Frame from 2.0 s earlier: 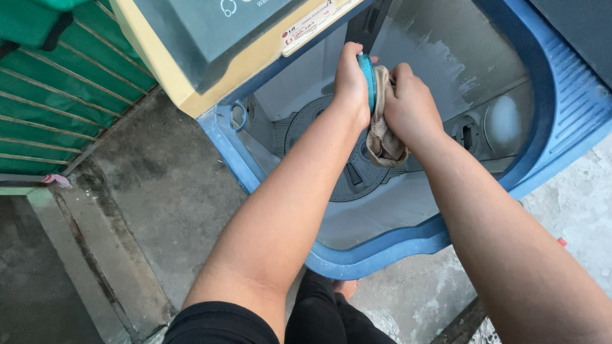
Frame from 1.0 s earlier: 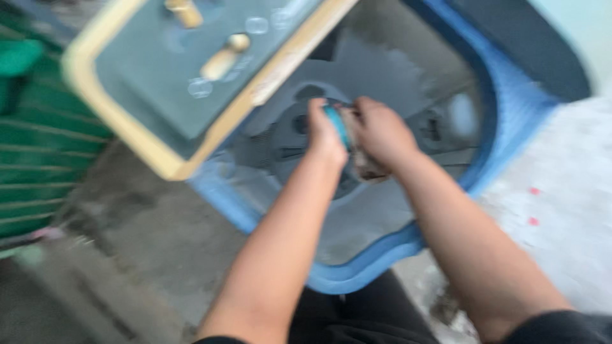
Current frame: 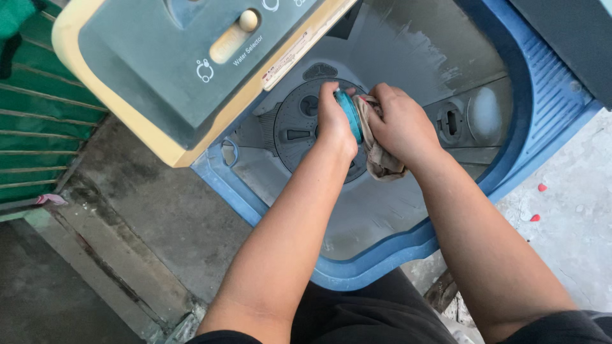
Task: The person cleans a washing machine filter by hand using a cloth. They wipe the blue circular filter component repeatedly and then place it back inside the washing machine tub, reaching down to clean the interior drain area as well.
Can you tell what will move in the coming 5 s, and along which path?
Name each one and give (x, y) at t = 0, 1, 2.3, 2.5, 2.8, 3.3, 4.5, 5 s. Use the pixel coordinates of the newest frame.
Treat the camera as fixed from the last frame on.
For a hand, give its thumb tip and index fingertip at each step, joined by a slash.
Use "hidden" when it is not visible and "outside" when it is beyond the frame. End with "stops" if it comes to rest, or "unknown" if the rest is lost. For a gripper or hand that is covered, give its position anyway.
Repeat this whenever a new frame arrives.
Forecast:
round teal filter: (349, 115) (352, 109) (359, 131) (354, 137) (352, 155) (349, 184) hidden hidden
crumpled beige cloth: (379, 143) (380, 144) (394, 168) (408, 168) (420, 219) hidden (407, 214) (405, 191)
left hand: (333, 81)/(354, 88) (334, 76)/(349, 81) (363, 106)/(370, 99) (372, 110)/(371, 99) (378, 161)/(346, 126) (381, 199)/(360, 171) (356, 213)/(352, 189) (347, 219)/(351, 198)
right hand: (366, 109)/(374, 102) (373, 112)/(380, 105) (379, 136)/(374, 128) (382, 137)/(380, 120) (384, 218)/(388, 200) (396, 204)/(401, 178) (433, 248)/(426, 227) (439, 229)/(439, 212)

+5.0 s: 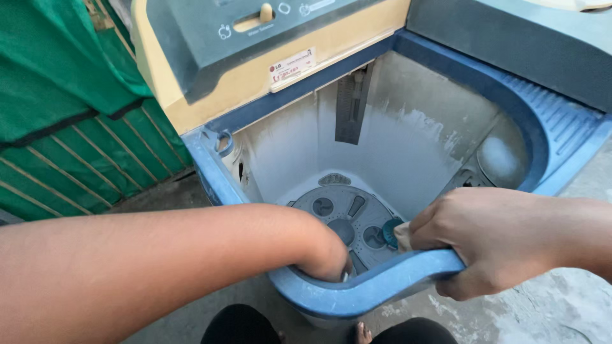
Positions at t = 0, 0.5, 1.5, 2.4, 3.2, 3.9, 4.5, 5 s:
round teal filter: hidden hidden (381, 167) (341, 8) (348, 46) (331, 49) (315, 25) (328, 18)
crumpled beige cloth: (404, 236) (426, 244) (462, 171) outside (389, 27) (366, 72) (326, 19) (335, 30)
left hand: (332, 291)/(343, 277) (336, 295)/(342, 287) (421, 146)/(348, 104) outside outside outside outside outside
right hand: (456, 293)/(454, 275) (489, 305)/(476, 282) (412, 170)/(419, 143) outside (370, 44)/outside (348, 44)/(379, 11) (305, 45)/outside (313, 37)/outside

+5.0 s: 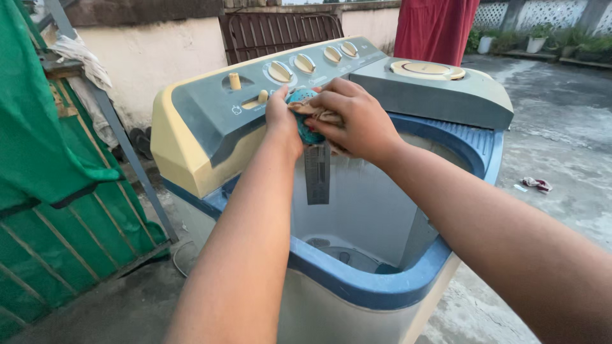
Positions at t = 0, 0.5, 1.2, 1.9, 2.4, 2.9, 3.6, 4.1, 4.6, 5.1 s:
round teal filter: (306, 116) (312, 122) (324, 145) (308, 121) (312, 125) (313, 127) (303, 121) stops
crumpled beige cloth: (325, 119) (339, 129) (333, 102) (332, 110) (331, 106) (334, 108) (324, 123) (326, 123) (329, 125) (331, 131)
left hand: (284, 86)/(309, 90) (290, 82)/(313, 89) (305, 83)/(339, 111) (266, 73)/(293, 87) (276, 67)/(306, 88) (284, 68)/(301, 90) (268, 72)/(290, 91) (269, 73)/(291, 90) (266, 72)/(284, 89) (267, 72)/(283, 91)
right hand: (313, 124)/(315, 101) (328, 116)/(327, 95) (320, 113)/(338, 72) (322, 119)/(324, 83) (322, 123)/(319, 80) (325, 122)/(327, 80) (323, 139)/(316, 97) (324, 137)/(318, 97) (327, 141)/(322, 100) (329, 146)/(320, 107)

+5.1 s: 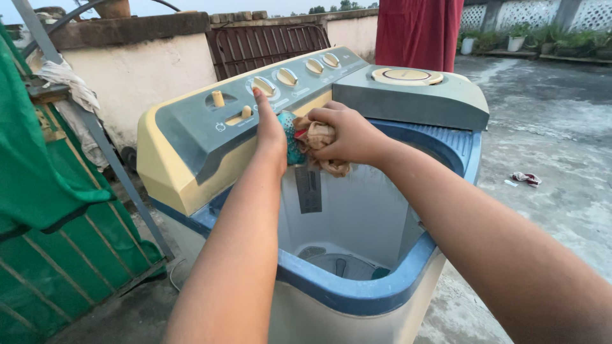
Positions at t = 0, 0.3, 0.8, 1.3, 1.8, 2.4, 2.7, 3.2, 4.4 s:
round teal filter: (292, 138) (304, 153) (303, 153) (305, 150) (302, 147) (294, 136) (296, 137) (300, 123) (300, 122)
crumpled beige cloth: (319, 142) (321, 132) (324, 132) (325, 129) (322, 133) (324, 144) (323, 135) (341, 117) (338, 107)
left hand: (255, 88)/(272, 105) (275, 92)/(296, 110) (276, 90)/(295, 109) (274, 92)/(309, 114) (272, 92)/(310, 115) (258, 90)/(282, 104) (267, 86)/(286, 105) (303, 105)/(297, 106) (286, 85)/(292, 106)
right hand: (318, 157)/(308, 119) (318, 149)/(310, 111) (317, 149)/(315, 110) (316, 146)/(314, 110) (316, 152)/(312, 111) (321, 161)/(312, 122) (320, 151)/(313, 112) (328, 127)/(338, 95) (325, 113)/(330, 90)

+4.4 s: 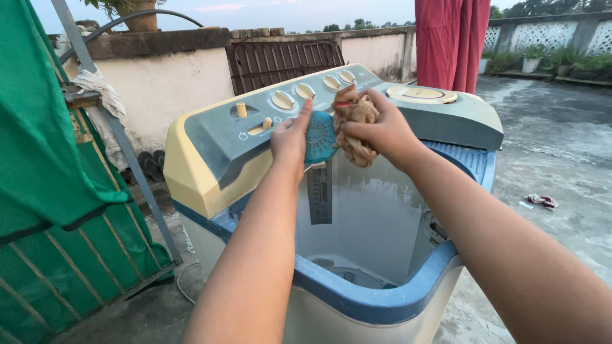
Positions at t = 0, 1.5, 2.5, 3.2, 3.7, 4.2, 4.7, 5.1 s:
round teal filter: (318, 137) (325, 141) (315, 134) (324, 118) (335, 127) (336, 126) (324, 114) (333, 125)
crumpled beige cloth: (356, 124) (361, 121) (358, 132) (368, 114) (377, 109) (379, 114) (365, 127) (376, 114)
left hand: (307, 102)/(312, 122) (322, 107)/(324, 123) (300, 99)/(309, 114) (322, 103)/(324, 117) (337, 113)/(335, 122) (335, 111)/(333, 118) (315, 102)/(314, 106) (342, 127)/(311, 115)
right hand: (343, 129)/(348, 108) (352, 124)/(354, 101) (347, 136)/(347, 108) (356, 114)/(364, 95) (366, 106)/(374, 91) (369, 108)/(371, 93) (355, 123)/(362, 106) (366, 112)/(374, 97)

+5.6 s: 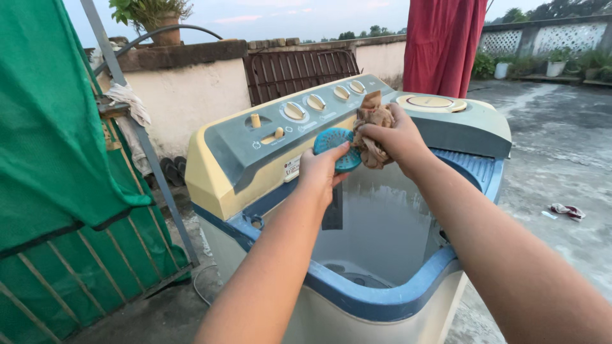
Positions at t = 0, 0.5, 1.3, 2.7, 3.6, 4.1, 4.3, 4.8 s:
round teal filter: (338, 150) (321, 147) (314, 139) (324, 143) (312, 142) (318, 144) (317, 145) (315, 149)
crumpled beige cloth: (373, 130) (360, 141) (357, 144) (366, 136) (355, 147) (360, 144) (359, 146) (356, 153)
left hand: (348, 142)/(335, 143) (320, 130)/(307, 145) (310, 123)/(300, 128) (322, 125)/(316, 129) (311, 126)/(300, 129) (317, 126)/(307, 130) (315, 124)/(310, 129) (291, 122)/(311, 133)
right hand: (362, 129)/(371, 113) (349, 144)/(355, 127) (349, 146)/(347, 128) (356, 136)/(356, 122) (346, 150)/(340, 130) (351, 145)/(348, 130) (349, 147)/(347, 133) (348, 156)/(343, 138)

